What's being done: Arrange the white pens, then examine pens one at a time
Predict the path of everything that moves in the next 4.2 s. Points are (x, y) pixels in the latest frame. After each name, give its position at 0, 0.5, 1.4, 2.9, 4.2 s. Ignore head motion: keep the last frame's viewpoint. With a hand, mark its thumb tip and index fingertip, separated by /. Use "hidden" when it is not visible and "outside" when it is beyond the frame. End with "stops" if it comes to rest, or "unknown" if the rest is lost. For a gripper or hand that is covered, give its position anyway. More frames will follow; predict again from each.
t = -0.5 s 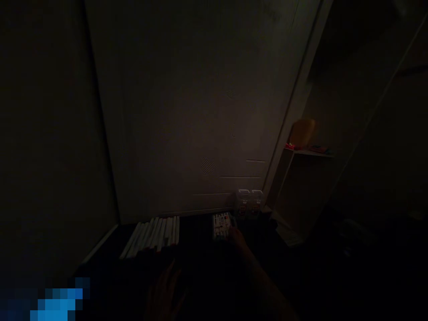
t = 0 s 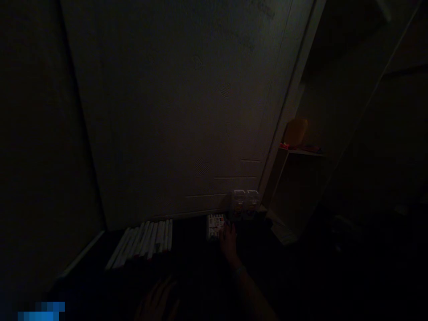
empty clear plastic case: (239, 203) (239, 203) (238, 203) (189, 240) (189, 241)
right hand: (223, 230)/(224, 224) (209, 239)/(212, 225) (229, 215)/(241, 210) (182, 266)/(203, 239) (201, 253)/(203, 239)

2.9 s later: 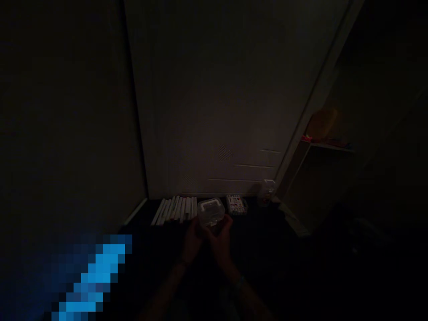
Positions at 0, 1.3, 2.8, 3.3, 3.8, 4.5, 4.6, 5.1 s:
empty clear plastic case: (211, 213) (211, 214) (217, 194) (216, 198) stops
white pen: (136, 210) (136, 210) hidden hidden (153, 194) (201, 235) stops
right hand: (207, 230)/(224, 214) (222, 223)/(223, 214) (208, 205)/(226, 194) (215, 213)/(231, 207) (219, 221)/(228, 216) (217, 226)/(213, 226) (218, 226)/(215, 226) (218, 227)/(214, 233)

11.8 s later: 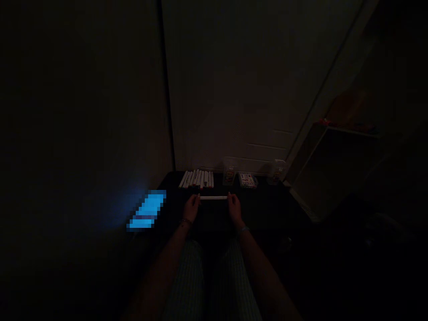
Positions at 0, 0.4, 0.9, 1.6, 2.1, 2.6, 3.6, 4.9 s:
white pen: (214, 197) (213, 196) (214, 196) (214, 198) (216, 197) (223, 198) (220, 197) (215, 195)
left hand: (200, 197)/(200, 203) (200, 197)/(201, 196) (201, 198)/(202, 195) (201, 197)/(202, 202) (203, 198)/(205, 198) (213, 205)/(212, 205) (218, 210)/(217, 208) (217, 209)/(216, 205)
right hand: (230, 195)/(228, 200) (230, 196)/(227, 197) (230, 196)/(228, 195) (231, 196)/(228, 200) (231, 195)/(227, 195) (225, 197)/(223, 199) (221, 199)/(218, 195) (220, 200)/(216, 194)

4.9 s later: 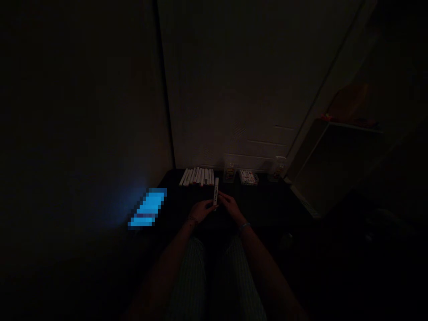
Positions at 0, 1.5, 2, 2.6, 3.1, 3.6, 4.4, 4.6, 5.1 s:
white pen: (216, 193) (216, 192) (215, 196) (213, 202) (212, 201) (219, 191) (217, 199) stops
right hand: (221, 197)/(217, 191) (219, 198)/(217, 193) (215, 204)/(215, 199) (213, 206)/(213, 201) (213, 206)/(211, 202) (218, 200)/(216, 195) (217, 205)/(213, 198) stops

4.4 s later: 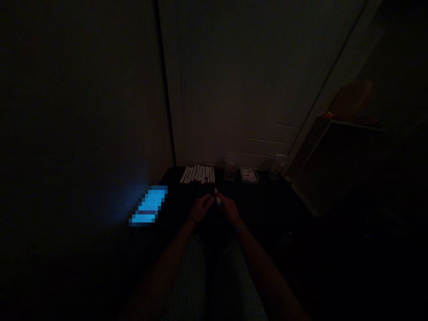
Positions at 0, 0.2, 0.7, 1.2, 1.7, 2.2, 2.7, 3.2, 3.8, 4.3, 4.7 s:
white pen: (217, 197) (218, 201) (217, 198) (217, 201) (217, 196) (222, 189) (220, 187) (219, 186) (218, 185) (241, 147) (233, 162)
right hand: (218, 203)/(214, 196) (219, 203)/(216, 195) (219, 205)/(216, 195) (217, 203)/(213, 194) (217, 202)/(216, 192) (228, 194)/(233, 182) (230, 177)/(226, 175) (227, 172)/(227, 175) (226, 167)/(225, 168) (246, 133)/(247, 135) (236, 155)/(237, 155)

